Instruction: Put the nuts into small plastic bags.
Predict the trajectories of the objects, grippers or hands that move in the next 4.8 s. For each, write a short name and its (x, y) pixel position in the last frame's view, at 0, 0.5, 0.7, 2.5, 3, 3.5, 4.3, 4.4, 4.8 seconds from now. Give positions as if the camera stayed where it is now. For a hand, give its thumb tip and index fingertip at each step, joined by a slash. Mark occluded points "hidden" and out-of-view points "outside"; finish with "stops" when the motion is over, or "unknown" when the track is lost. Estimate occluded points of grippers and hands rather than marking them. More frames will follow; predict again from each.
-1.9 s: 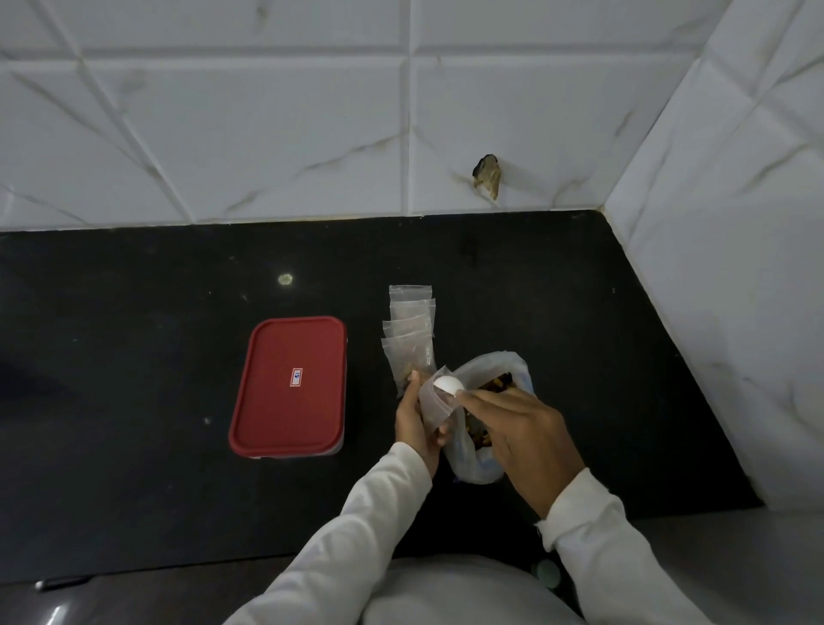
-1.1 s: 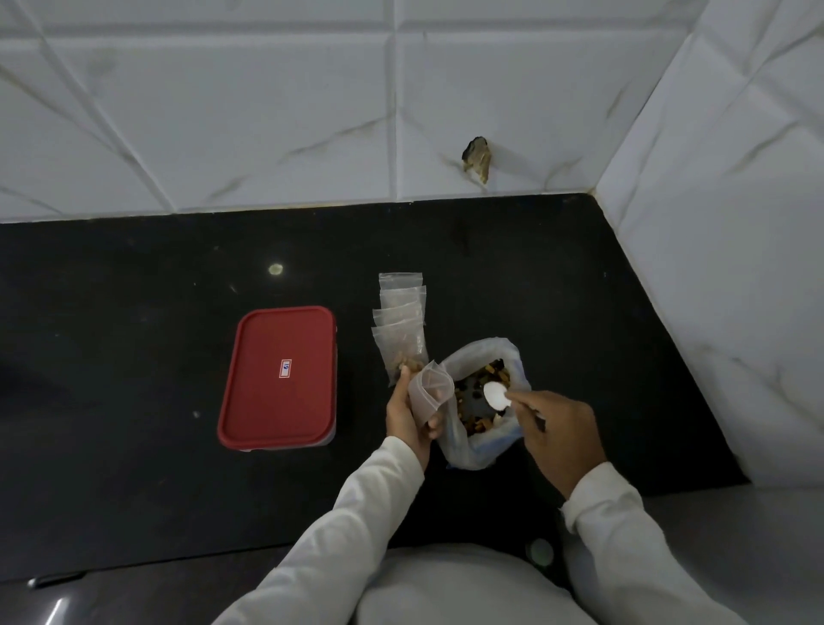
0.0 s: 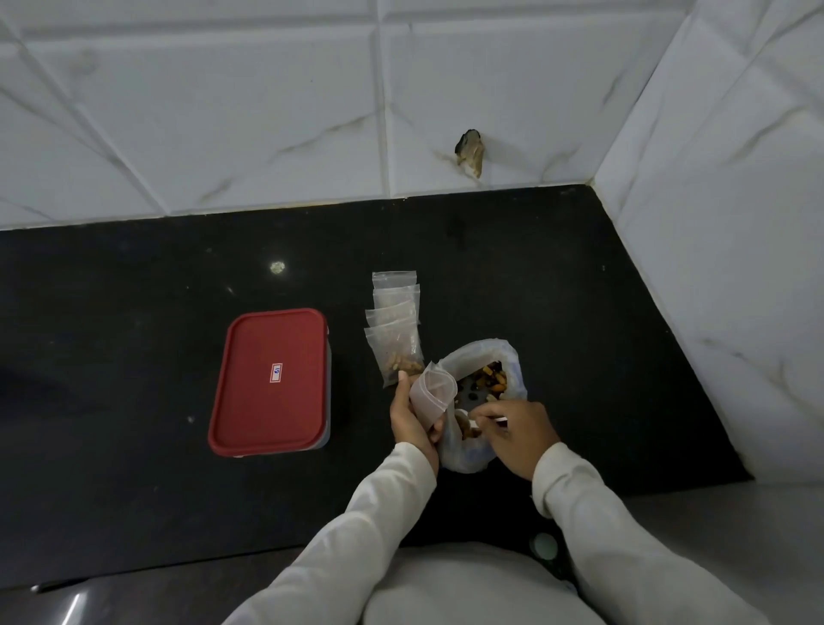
white plastic measuring scoop: (474, 423) (480, 409) (488, 403) (435, 367) (432, 364) (493, 397) (466, 416) (471, 412) (484, 375)
small clear zip bag: (433, 394) (427, 391) (425, 390) (426, 379) (425, 375) (423, 388) stops
left hand: (404, 373)/(439, 384) (403, 365)/(431, 375) (401, 364)/(430, 372) (402, 355)/(434, 362) (405, 349)/(438, 358) (398, 367)/(425, 369) (399, 369)/(427, 376) (397, 367)/(425, 373) (398, 362)/(430, 370)
right hand: (482, 419)/(469, 417) (495, 415)/(484, 408) (503, 411)/(492, 404) (478, 397)/(454, 371) (477, 385)/(456, 372) (511, 403)/(498, 391) (480, 410)/(467, 408) (486, 408)/(471, 404) (508, 383)/(496, 371)

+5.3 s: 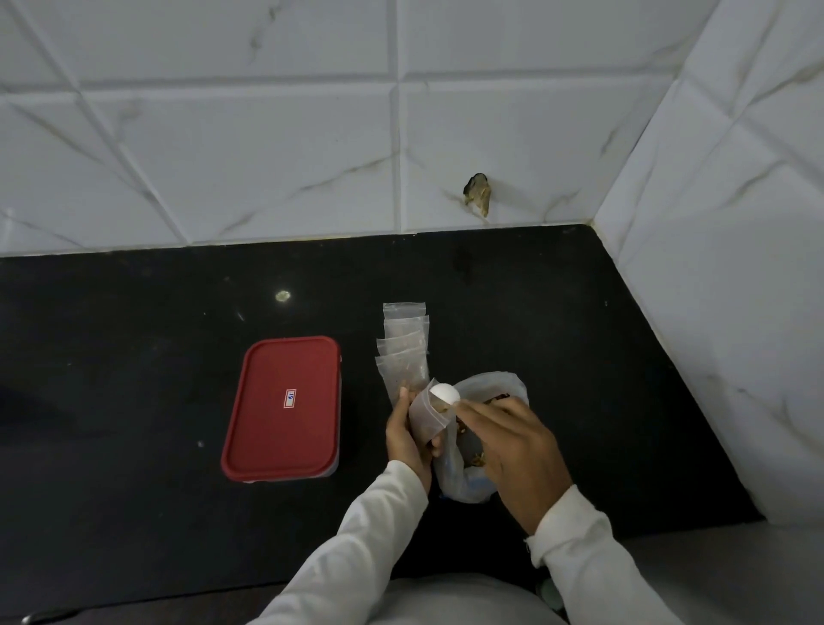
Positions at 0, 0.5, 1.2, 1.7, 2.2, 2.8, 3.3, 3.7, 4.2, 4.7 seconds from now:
white plastic measuring scoop: (447, 396) (509, 412) (498, 442) stops
small clear zip bag: (429, 414) (431, 409) (431, 401) (446, 388) (457, 366) (466, 341) (478, 354) (482, 365) (483, 371) (481, 377)
left hand: (407, 387)/(439, 399) (407, 384)/(439, 394) (401, 377)/(421, 377) (412, 364)/(437, 378) (434, 366)/(442, 374) (440, 331)/(444, 319) (455, 326)/(460, 334) (474, 335)/(475, 337) (476, 340)/(476, 341) (477, 344)/(476, 346)
right hand: (490, 441)/(464, 410) (521, 431)/(519, 420) (511, 433)/(508, 420) (463, 391)/(464, 395) (482, 350)/(478, 348) (493, 334)/(486, 329) (504, 332)/(512, 315) (494, 339)/(487, 343) (497, 340)/(489, 343) (490, 347)/(482, 349)

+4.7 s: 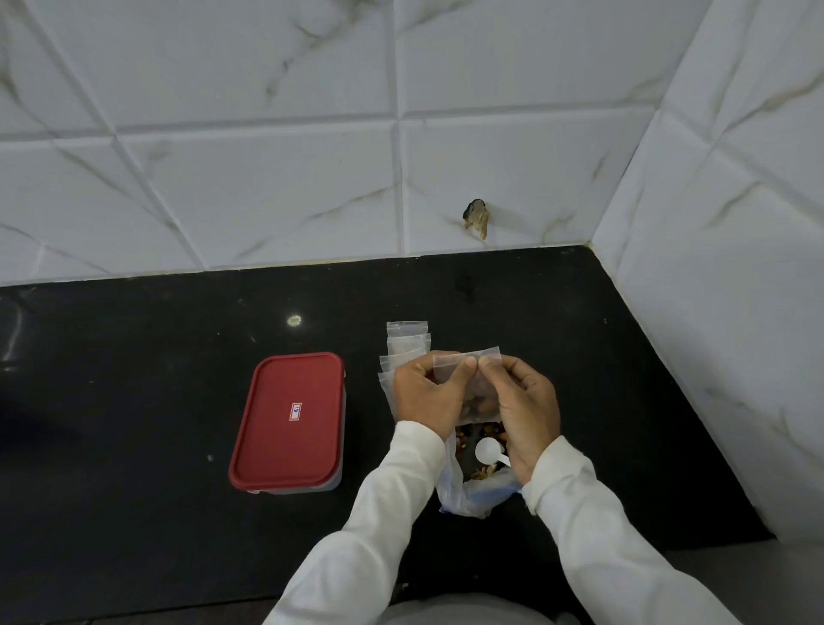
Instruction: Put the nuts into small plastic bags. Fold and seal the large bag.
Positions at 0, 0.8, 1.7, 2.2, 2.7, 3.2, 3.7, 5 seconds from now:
white plastic measuring scoop: (498, 456) (498, 456) (498, 456) (498, 456) (498, 456) (498, 456) (498, 456) (591, 390)
small clear zip bag: (475, 388) (473, 384) (468, 384) (448, 390) (415, 390) (411, 410) (413, 403) (404, 406)
left hand: (471, 356)/(470, 358) (465, 361)/(467, 363) (447, 366)/(459, 367) (418, 362)/(434, 368) (396, 374)/(400, 378) (387, 396)/(395, 393) (408, 394)/(397, 365) (574, 394)/(584, 384)
right hand: (483, 358)/(476, 361) (488, 358)/(483, 363) (485, 360)/(482, 361) (467, 370)/(465, 371) (427, 384)/(427, 379) (423, 392)/(425, 384) (468, 374)/(465, 365) (584, 399)/(583, 391)

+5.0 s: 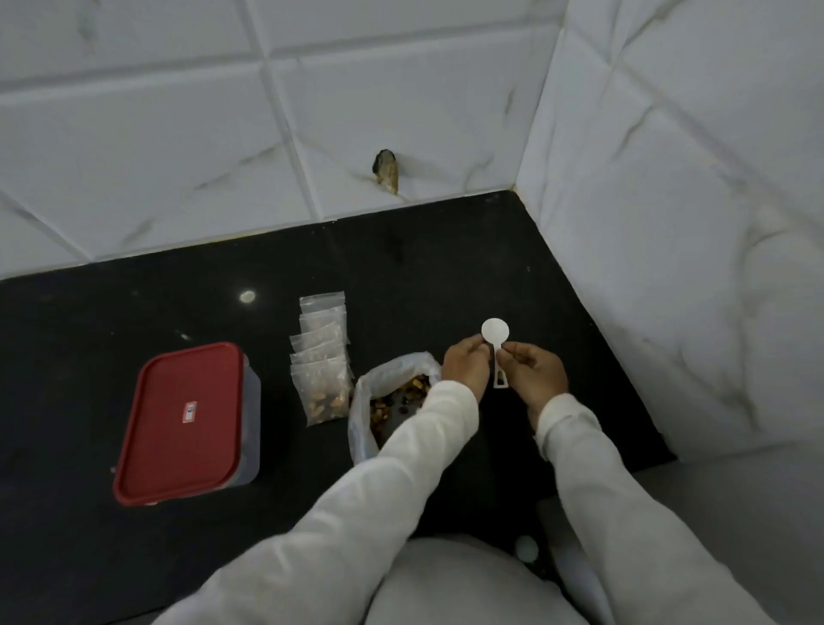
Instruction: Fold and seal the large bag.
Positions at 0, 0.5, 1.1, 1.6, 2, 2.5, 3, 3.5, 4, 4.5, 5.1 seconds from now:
white plastic measuring scoop: (497, 347) (506, 366) (495, 365) stops
large blue-zip bag of nuts: (391, 406) (391, 406) (391, 406) (404, 417) (409, 402) (419, 400) (419, 386) (412, 382) (413, 376) (420, 367) (424, 364)
left hand: (487, 350)/(498, 338) (500, 372)/(502, 377) (331, 404)/(338, 405) (363, 422)/(358, 420) (364, 375)/(380, 383) (397, 371)/(385, 368) (386, 341)/(393, 330) (411, 324)/(409, 325) (417, 323)/(411, 305) (412, 324)/(397, 321) (372, 325)/(376, 328)
right hand: (498, 354)/(498, 346) (512, 371)/(511, 365) (437, 366)/(431, 364) (426, 385)/(435, 383) (428, 367)/(427, 375) (428, 368)/(437, 346) (441, 352)/(448, 341) (427, 337)/(438, 331) (416, 330)/(424, 320) (431, 319)/(447, 312) (456, 336)/(462, 330)

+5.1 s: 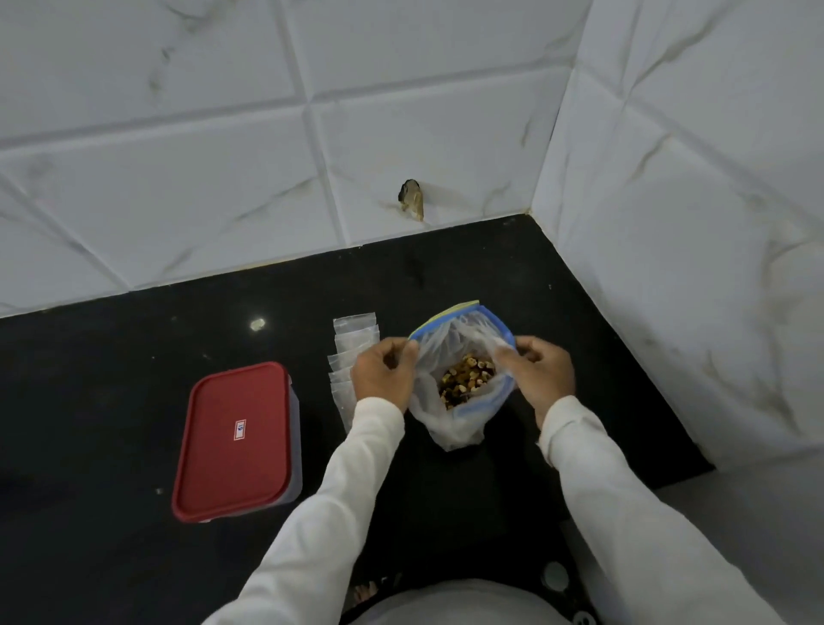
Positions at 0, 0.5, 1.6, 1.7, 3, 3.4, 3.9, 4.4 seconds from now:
large blue-zip bag of nuts: (462, 379) (456, 400) (469, 351) (456, 350) (468, 361) (475, 348) (465, 358) (468, 364)
left hand: (413, 342)/(416, 345) (411, 375)/(423, 389) (476, 403)/(465, 374) (469, 385)/(455, 365) (450, 354)/(452, 359) (448, 323)/(440, 332) (441, 305)/(437, 352) (425, 301)/(423, 299)
right hand: (494, 351)/(498, 345) (480, 379)/(478, 379) (504, 316)/(492, 329) (494, 332)/(481, 347) (493, 356)/(507, 325) (506, 307)/(513, 281) (492, 319)/(491, 286) (489, 391)/(510, 368)

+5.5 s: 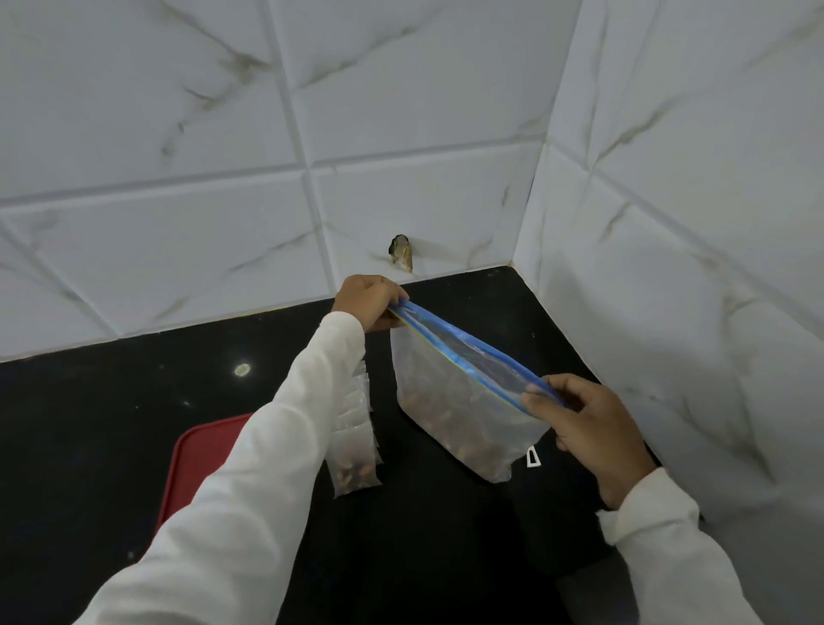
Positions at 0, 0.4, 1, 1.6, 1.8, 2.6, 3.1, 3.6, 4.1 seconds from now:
left hand: (391, 300)/(398, 300) (385, 295)/(395, 298) (375, 295)/(384, 296) (381, 285)/(386, 288) (389, 292)/(402, 300) (418, 291)/(408, 289) (513, 356)/(518, 350) (526, 353)/(528, 353) (508, 350)/(511, 346)
right hand: (522, 394)/(527, 387) (568, 376)/(564, 372) (543, 390)/(546, 381) (551, 391)/(545, 379) (574, 397)/(566, 369) (544, 378)/(549, 360) (535, 363)/(548, 349) (551, 362)/(552, 364) (552, 362)/(553, 364)

